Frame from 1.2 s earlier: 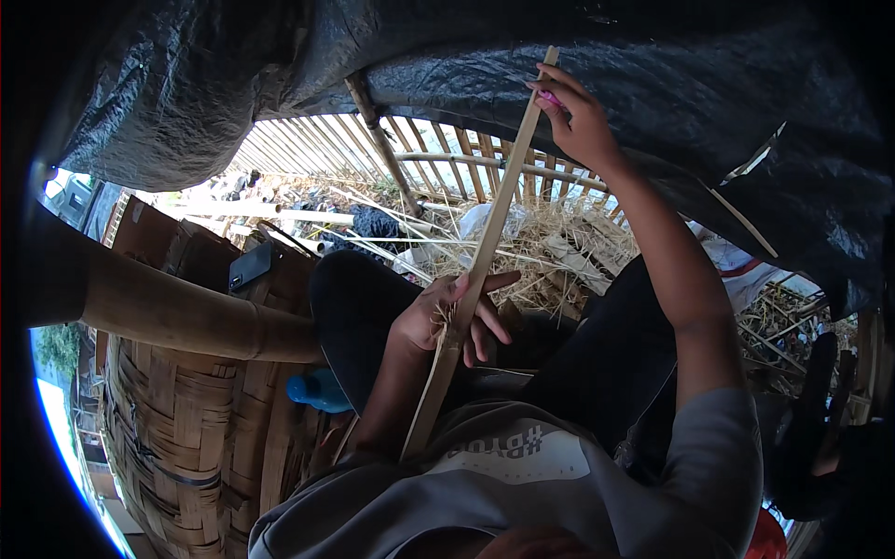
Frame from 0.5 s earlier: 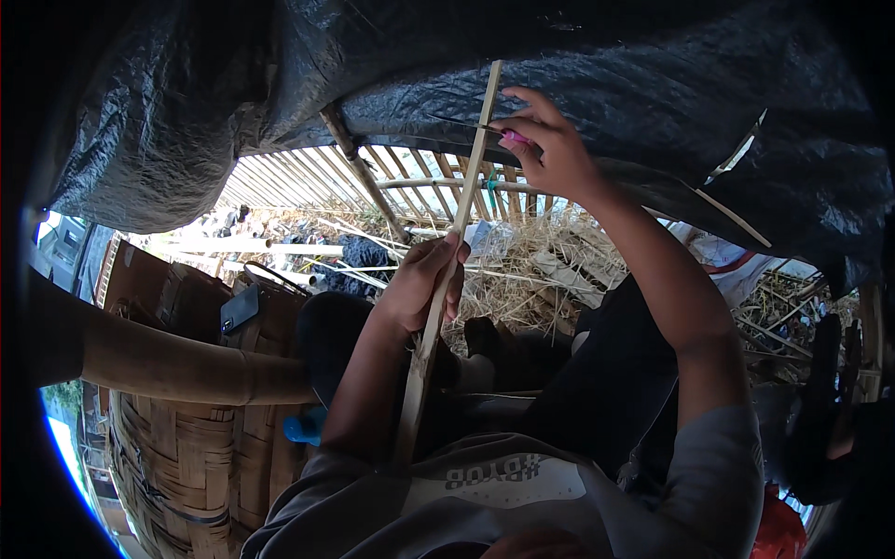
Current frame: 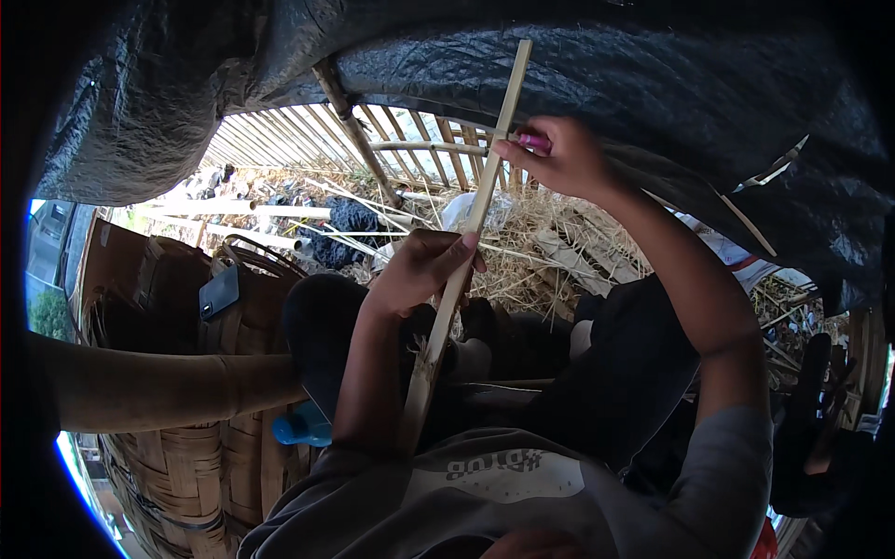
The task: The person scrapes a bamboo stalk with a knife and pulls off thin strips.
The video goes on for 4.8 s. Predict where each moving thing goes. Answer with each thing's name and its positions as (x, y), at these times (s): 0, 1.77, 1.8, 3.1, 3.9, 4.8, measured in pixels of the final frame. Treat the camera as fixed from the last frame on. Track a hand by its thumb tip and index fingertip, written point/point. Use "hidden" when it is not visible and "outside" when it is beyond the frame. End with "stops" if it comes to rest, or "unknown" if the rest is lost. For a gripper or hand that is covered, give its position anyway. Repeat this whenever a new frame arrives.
knife with pink handle: (515, 138) (485, 173) (484, 178) (490, 198) (512, 154) (540, 115)
right hand: (501, 151)/(525, 150) (502, 173)/(525, 188) (500, 179)/(524, 191) (496, 206)/(517, 198) (509, 181)/(527, 177) (544, 130)/(568, 144)

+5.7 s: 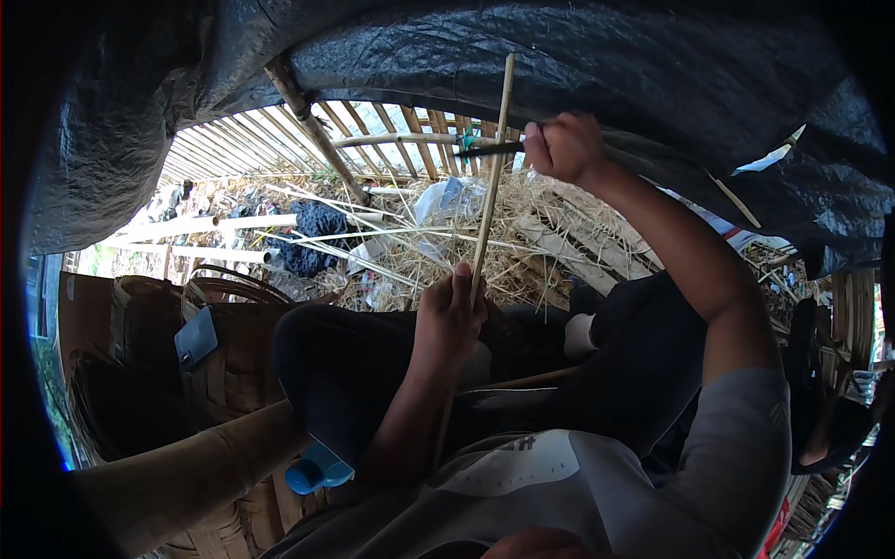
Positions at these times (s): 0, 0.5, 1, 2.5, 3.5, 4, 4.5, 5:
long bamboo strip: (481, 246) (487, 249) (487, 253) (472, 248) (475, 246) (479, 251) (481, 237) (489, 229)
knife with pink handle: (512, 147) (521, 129) (521, 112) (481, 206) (517, 121) (525, 110) (522, 165) (587, 71)
left hand: (459, 261)/(479, 301) (466, 264)/(486, 304) (470, 267)/(487, 298) (456, 261)/(469, 293) (473, 289)/(467, 289) (461, 266)/(481, 297) (460, 261)/(477, 297) (472, 261)/(495, 304)
right hand: (529, 122)/(550, 147) (541, 102)/(562, 126) (542, 91)/(558, 112) (505, 170)/(521, 180) (530, 117)/(547, 138) (529, 108)/(550, 136) (535, 140)/(559, 155) (590, 82)/(602, 100)

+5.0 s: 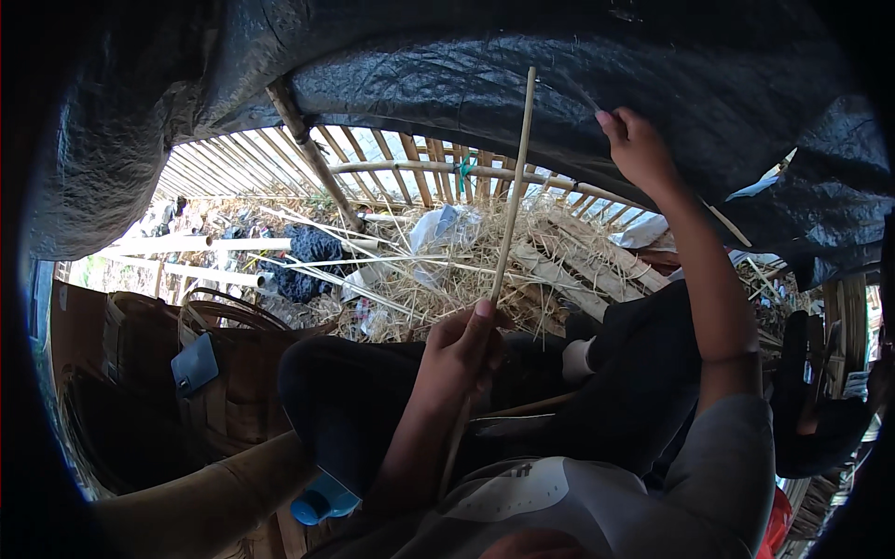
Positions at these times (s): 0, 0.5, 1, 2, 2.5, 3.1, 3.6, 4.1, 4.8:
long bamboo strip: (501, 266) (511, 280) (500, 292) (503, 285) (500, 291) (498, 299) (503, 287) (492, 288) (502, 284)
knife with pink handle: (590, 105) (550, 117) (530, 165) (547, 132) (533, 156) (519, 176) (552, 125) (525, 174) (518, 172)
left hand: (484, 297)/(506, 338) (511, 309)/(511, 347) (503, 317)/(498, 356) (503, 309)/(500, 347) (503, 308)/(501, 343) (506, 314)/(500, 351) (504, 309)/(502, 342) (498, 309)/(498, 335) (503, 308)/(505, 336)
right hand: (594, 116)/(604, 133) (557, 115)/(586, 146) (540, 158)/(574, 189) (547, 133)/(567, 169) (534, 136)/(557, 170) (534, 159)/(560, 187) (542, 152)/(563, 180) (534, 175)/(553, 199) (521, 162)/(557, 201)

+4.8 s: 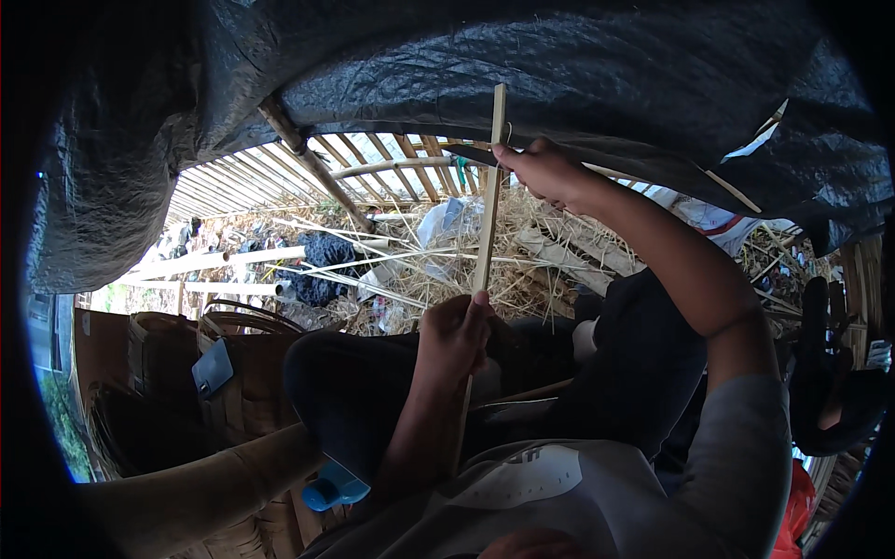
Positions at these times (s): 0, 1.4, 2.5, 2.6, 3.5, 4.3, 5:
knife with pink handle: (489, 158) (493, 193) (538, 102) (537, 104) (521, 127) (502, 158) (553, 73)
left hand: (484, 292)/(491, 320) (487, 297)/(480, 329) (490, 300)/(487, 333) (491, 300)/(489, 334) (488, 300)/(477, 327) (487, 302)/(474, 327) (461, 287)/(476, 329)
right hand: (491, 148)/(532, 182) (510, 173)/(531, 184) (548, 98)/(567, 118) (539, 108)/(561, 124) (533, 124)/(553, 146) (517, 115)/(539, 135) (550, 75)/(570, 102)

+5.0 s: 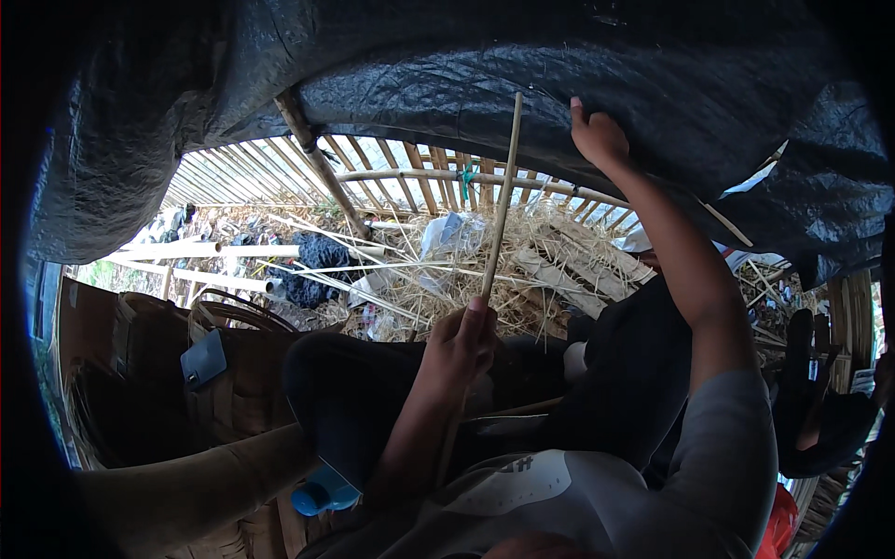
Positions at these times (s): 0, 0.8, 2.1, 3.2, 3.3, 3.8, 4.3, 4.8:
long bamboo strip: (488, 279) (507, 283) (487, 288) (486, 288) (488, 279) (485, 284) stops
knife with pink handle: (573, 101) (548, 110) (508, 155) (487, 203) (504, 158) (512, 153) (482, 202) (483, 187)
left hand: (479, 297)/(488, 339) (492, 288)/(510, 319) (471, 294)/(493, 324) (470, 295)/(494, 327) stops
right hand: (571, 102)/(585, 129) (550, 117)/(565, 131) (515, 158)/(544, 185) (498, 181)/(523, 202) (510, 158)/(533, 186) (516, 156)/(546, 185) (493, 186)/(521, 209) (496, 178)/(523, 203)

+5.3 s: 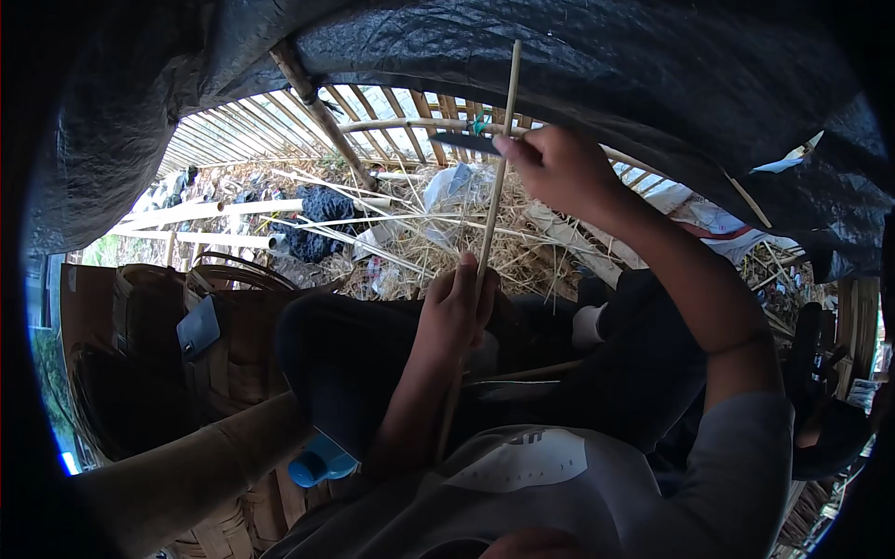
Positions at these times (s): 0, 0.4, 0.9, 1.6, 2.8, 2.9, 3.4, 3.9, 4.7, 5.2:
long bamboo strip: (487, 243) (513, 252) (508, 272) (492, 234) (465, 247) (470, 245) (465, 221) (488, 237) (476, 234) (476, 235)
knife with pink handle: (489, 145) (528, 138) (553, 137) (558, 105) (496, 122) (509, 105) (490, 138) (532, 105) (506, 137) (510, 114)
left hand: (466, 252)/(496, 292) (509, 266)/(499, 249) (652, 514)/(693, 491) (496, 181)/(504, 237) (469, 211)/(475, 250) (474, 211)/(477, 250) (458, 213)/(479, 240) (478, 223)/(502, 267) (462, 224)/(489, 255) (461, 225)/(487, 253)
right hand: (504, 145)/(539, 175) (525, 159)/(544, 163) (531, 152)/(549, 152) (570, 119)/(576, 137) (508, 128)/(535, 155) (515, 120)/(538, 149) (509, 133)/(542, 170) (535, 119)/(559, 155) (522, 133)/(549, 174) (510, 131)/(540, 167)

